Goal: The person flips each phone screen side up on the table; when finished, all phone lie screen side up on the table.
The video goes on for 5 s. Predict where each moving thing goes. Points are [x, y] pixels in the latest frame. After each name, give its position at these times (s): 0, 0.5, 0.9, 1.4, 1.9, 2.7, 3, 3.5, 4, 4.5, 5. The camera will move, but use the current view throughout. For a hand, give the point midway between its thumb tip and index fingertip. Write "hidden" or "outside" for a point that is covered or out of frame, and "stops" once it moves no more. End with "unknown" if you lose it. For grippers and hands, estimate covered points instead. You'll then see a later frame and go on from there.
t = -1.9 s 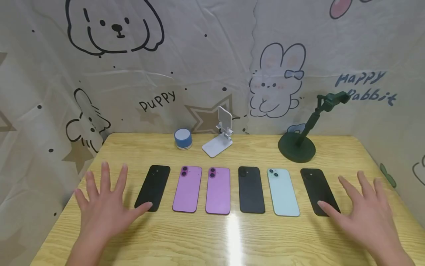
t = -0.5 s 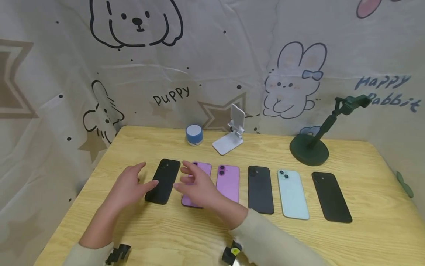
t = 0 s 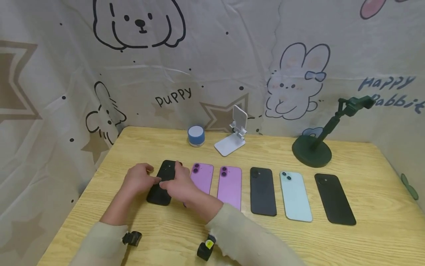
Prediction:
black phone: [164, 182] [159, 183] [157, 181] [151, 177] [150, 178] [151, 176] [154, 180] [158, 182] [160, 183] stops
left hand: [157, 173] [155, 172] [152, 175] [148, 167] [150, 165] [149, 165] [150, 168] [153, 172] [153, 173] [152, 174] [158, 169]
right hand: [171, 169] [167, 171] [168, 172] [162, 172] [153, 168] [160, 168] [166, 171] [167, 174] [168, 176] [174, 177] [188, 179]

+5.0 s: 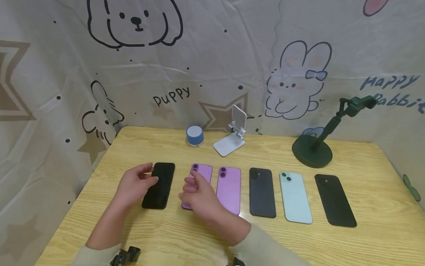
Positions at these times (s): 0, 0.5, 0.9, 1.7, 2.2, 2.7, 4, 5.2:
purple phone: [197, 186] [197, 186] [197, 186] [191, 183] [189, 177] [188, 174] [188, 177] [189, 186]
left hand: [156, 170] [180, 172] [189, 172] [185, 174] [184, 169] [185, 167] [182, 169] [179, 177]
right hand: [186, 180] [209, 173] [208, 172] [203, 173] [200, 172] [193, 170] [199, 169] [200, 179]

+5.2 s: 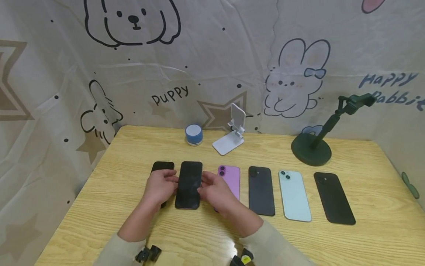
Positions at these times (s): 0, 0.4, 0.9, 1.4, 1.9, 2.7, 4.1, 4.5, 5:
purple phone: [228, 188] [228, 188] [228, 188] [228, 188] [227, 189] [229, 187] [224, 173] [225, 174] [225, 177]
left hand: [178, 176] [178, 175] [179, 175] [209, 176] [216, 177] [217, 179] [223, 167] [218, 167] [216, 169]
right hand: [199, 178] [199, 182] [205, 182] [229, 177] [237, 178] [240, 179] [223, 172] [227, 170] [234, 172]

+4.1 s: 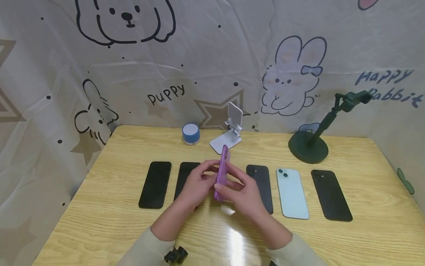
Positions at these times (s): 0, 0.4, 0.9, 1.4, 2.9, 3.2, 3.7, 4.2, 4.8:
purple phone: [222, 173] [222, 173] [222, 177] [222, 181] [221, 187] stops
left hand: [221, 167] [216, 166] [214, 169] [212, 174] [211, 176] [222, 176] [246, 176] [251, 172] [248, 177]
right hand: [220, 172] [225, 170] [232, 172] [233, 173] [236, 181] [250, 180] [270, 178] stops

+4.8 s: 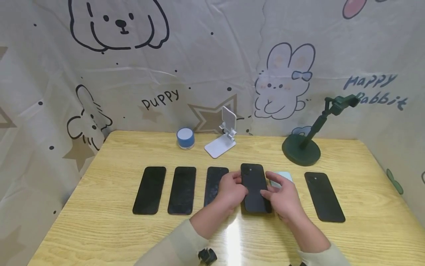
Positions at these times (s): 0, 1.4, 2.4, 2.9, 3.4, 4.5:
left hand: [243, 180] [250, 174] [243, 185] [241, 184] [242, 182] [283, 185]
right hand: [262, 180] [267, 174] [265, 181] [262, 183] [266, 183] [294, 183]

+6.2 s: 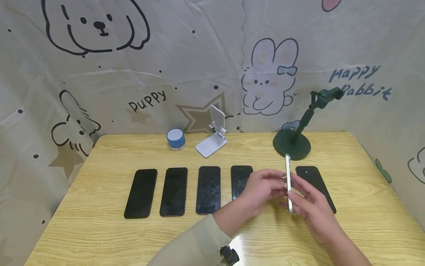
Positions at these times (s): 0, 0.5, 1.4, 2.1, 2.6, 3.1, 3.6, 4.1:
light blue phone: [289, 183] [286, 184] [280, 190] stops
black phone: [315, 190] [315, 190] [315, 190] [315, 190] [315, 190] [315, 190] [316, 190] [329, 193]
left hand: [283, 178] [276, 174] [268, 181] [272, 185] [283, 180] unknown
right hand: [286, 181] [293, 177] [291, 184] [286, 185] [302, 179] [325, 180] [326, 188] [332, 189]

